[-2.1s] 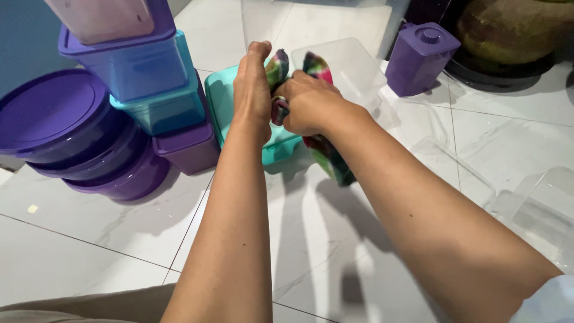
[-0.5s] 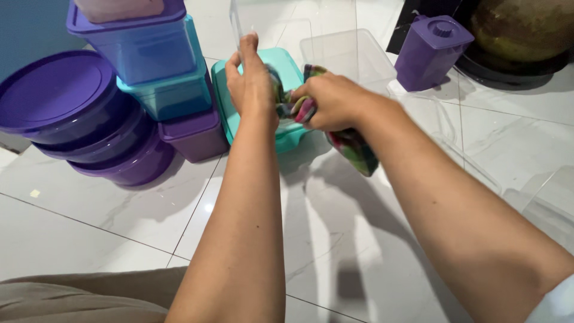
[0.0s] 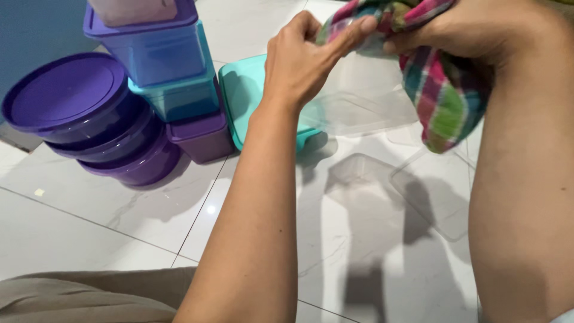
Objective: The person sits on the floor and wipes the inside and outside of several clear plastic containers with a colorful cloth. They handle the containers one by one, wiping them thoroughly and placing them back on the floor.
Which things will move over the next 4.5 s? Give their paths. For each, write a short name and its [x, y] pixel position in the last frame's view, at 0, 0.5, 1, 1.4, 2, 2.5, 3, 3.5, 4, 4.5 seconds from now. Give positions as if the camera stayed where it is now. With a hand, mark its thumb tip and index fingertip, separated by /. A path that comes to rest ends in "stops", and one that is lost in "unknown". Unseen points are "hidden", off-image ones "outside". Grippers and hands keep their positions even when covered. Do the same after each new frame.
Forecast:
colorful plaid cloth: [435, 76] [400, 77] [360, 90] [371, 89] [369, 94] [374, 79] [334, 93] [366, 81] [373, 89] [322, 22]
large clear square container: [359, 85] [340, 94] [324, 93] [316, 87] [300, 83] [300, 81] [291, 73] [330, 84] [340, 105] hidden
left hand: [356, 30]/[310, 59] [304, 14]/[309, 48] [288, 9]/[299, 42] [256, 3]/[276, 26] [223, 35]/[244, 47] [225, 30]/[252, 50] [235, 23]/[265, 41] [267, 18]/[302, 22] [285, 44]/[309, 41] [292, 29]/[327, 25]
right hand: [383, 46]/[382, 33] outside [328, 11]/[336, 28] [361, 19]/[364, 19] [370, 29]/[361, 35] [388, 36]/[376, 39] [330, 53]/[332, 44] [353, 30]/[351, 21] [365, 42]/[369, 39] [319, 28]/[327, 2]

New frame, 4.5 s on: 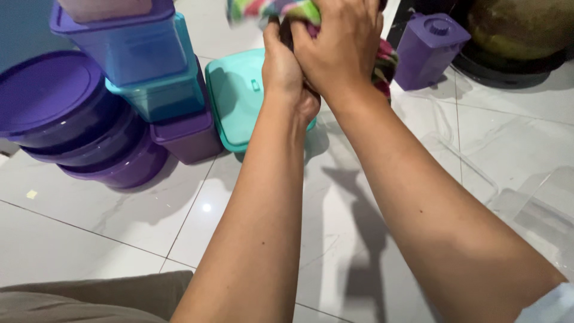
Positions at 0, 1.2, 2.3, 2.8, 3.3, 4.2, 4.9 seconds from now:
colorful plaid cloth: [300, 13] [389, 81] [440, 109] [434, 157] [437, 175] stops
large clear square container: hidden [324, 48] [350, 156] [344, 176] [347, 172] [341, 169] [339, 177]
clear square lid: [453, 175] [453, 175] [453, 175] [453, 175] [453, 175] [453, 175] [441, 194]
left hand: [271, 22]/[308, 16] [246, 40]/[274, 31] [395, 122]/[387, 125] [376, 210]/[372, 191] [393, 206]/[381, 178] [379, 215]/[377, 166] [409, 202]/[384, 172]
right hand: [297, 20]/outside [414, 21]/[410, 9] [436, 87]/[435, 93] [438, 131]/[431, 139] [431, 155]/[448, 140] [424, 152]/[424, 160] [438, 146]/[446, 156]

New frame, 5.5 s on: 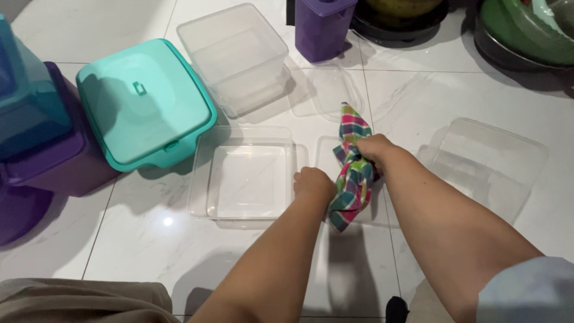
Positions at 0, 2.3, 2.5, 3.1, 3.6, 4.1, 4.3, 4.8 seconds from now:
colorful plaid cloth: [352, 169] hidden hidden [229, 82] [149, 47] [139, 35] [102, 62] [89, 44]
clear square lid: [363, 182] [50, 81] [95, 101] [55, 79] [36, 65] [51, 48] outside outside
left hand: [328, 182]/[311, 177] [122, 114]/outside [137, 124]/[91, 11] [105, 99]/outside [91, 87]/outside [124, 64]/outside [91, 59]/outside [105, 80]/outside

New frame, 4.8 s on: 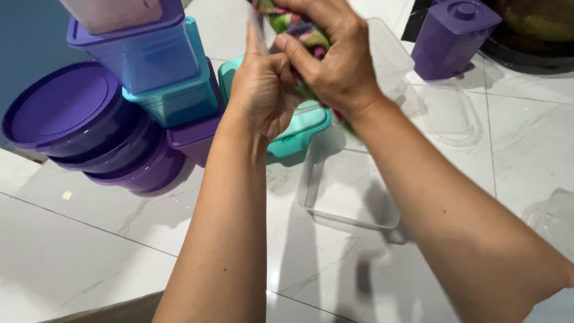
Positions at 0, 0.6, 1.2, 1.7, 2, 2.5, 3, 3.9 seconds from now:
colorful plaid cloth: [305, 45] [364, 87] [347, 89] [438, 104] [372, 69] [340, 89] [355, 82] [290, 88]
clear square lid: [269, 40] [328, 61] [337, 48] [341, 45] [319, 52] [302, 35] [326, 51] [266, 60]
left hand: [295, 73]/[257, 3] [317, 80]/outside [304, 29]/[301, 10] [299, 51]/[274, 8] [322, 56]/outside [321, 52]/outside [336, 81]/outside [230, 6]/outside
right hand: [288, 39]/[293, 8] [357, 26]/[359, 26] [342, 17]/[348, 3] [433, 18]/[436, 17] outside/[364, 7] [320, 7]/[324, 12] [335, 8]/[340, 12] [265, 16]/[274, 5]

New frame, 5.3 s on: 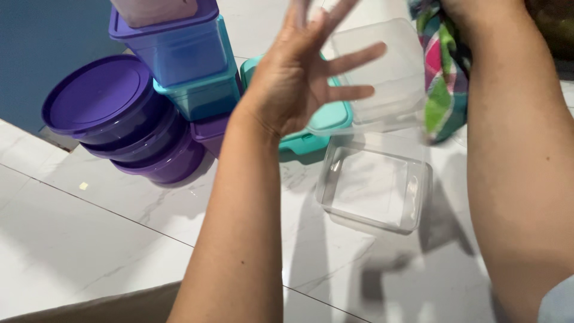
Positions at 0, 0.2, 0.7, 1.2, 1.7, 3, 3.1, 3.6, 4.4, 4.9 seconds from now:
colorful plaid cloth: hidden hidden [353, 100] [385, 124] [479, 122] [465, 226] stops
large clear square container: [374, 182] [374, 182] [374, 182] [374, 182] [374, 182] [374, 182] [374, 182] [381, 183] [386, 177] [401, 90]
clear square lid: [363, 63] [357, 70] [328, 60] [305, 52] [385, 81] [382, 188] [382, 184] [378, 181] [385, 175] [401, 76]
left hand: [322, 7]/outside [332, 25]/outside [297, 15]/[334, 39] [280, 20]/[254, 9] [411, 125]/[424, 79] [325, 180]/[327, 184] [325, 179]/[327, 186] [321, 180]/[324, 179] [353, 179]/[330, 170] [362, 96]/[334, 99]

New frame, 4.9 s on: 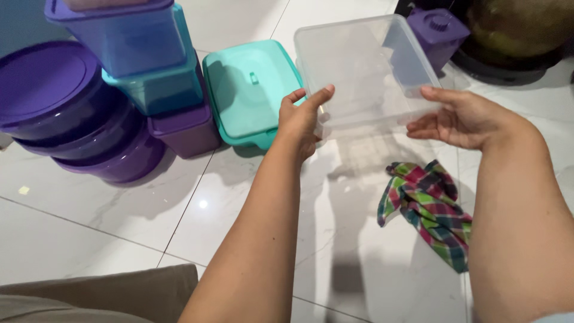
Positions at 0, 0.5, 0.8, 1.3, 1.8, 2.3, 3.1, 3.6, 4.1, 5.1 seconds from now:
colorful plaid cloth: [429, 208] [429, 208] [429, 208] [429, 208] [429, 208] [429, 208] [429, 208] [429, 208] [429, 208] [415, 249]
large clear square container: [366, 81] [359, 25] [354, 22] [356, 36] [360, 44] stops
clear square lid: [366, 70] [359, 13] [353, 11] [355, 25] [360, 31] stops
small clear plastic container: [536, 221] [536, 221] [536, 221] [536, 221] [536, 221] [536, 221] [497, 149] [440, 103] [433, 94] [314, 115]
small clear rounded lid: hidden [513, 237] [513, 237] [513, 237] [513, 237] [513, 237] [475, 178] [460, 159] [483, 166] [483, 166]
left hand: [330, 88]/[303, 92] [329, 34]/[315, 41] [324, 45]/[310, 47] [323, 48]/[310, 70] [331, 65]/[315, 83] [409, 117]/[392, 120] [462, 165]/[419, 156] [437, 155]/[408, 155] [434, 165]/[410, 159] [265, 112]/[260, 132]
right hand: [418, 89]/[405, 100] [410, 38]/[409, 55] [405, 33]/[403, 41] [400, 39]/[393, 57] [422, 42]/[406, 67] [489, 114]/[472, 117] [534, 132]/[512, 166] [483, 105]/[482, 107] [423, 132]/[420, 119] [433, 272]/[391, 241]

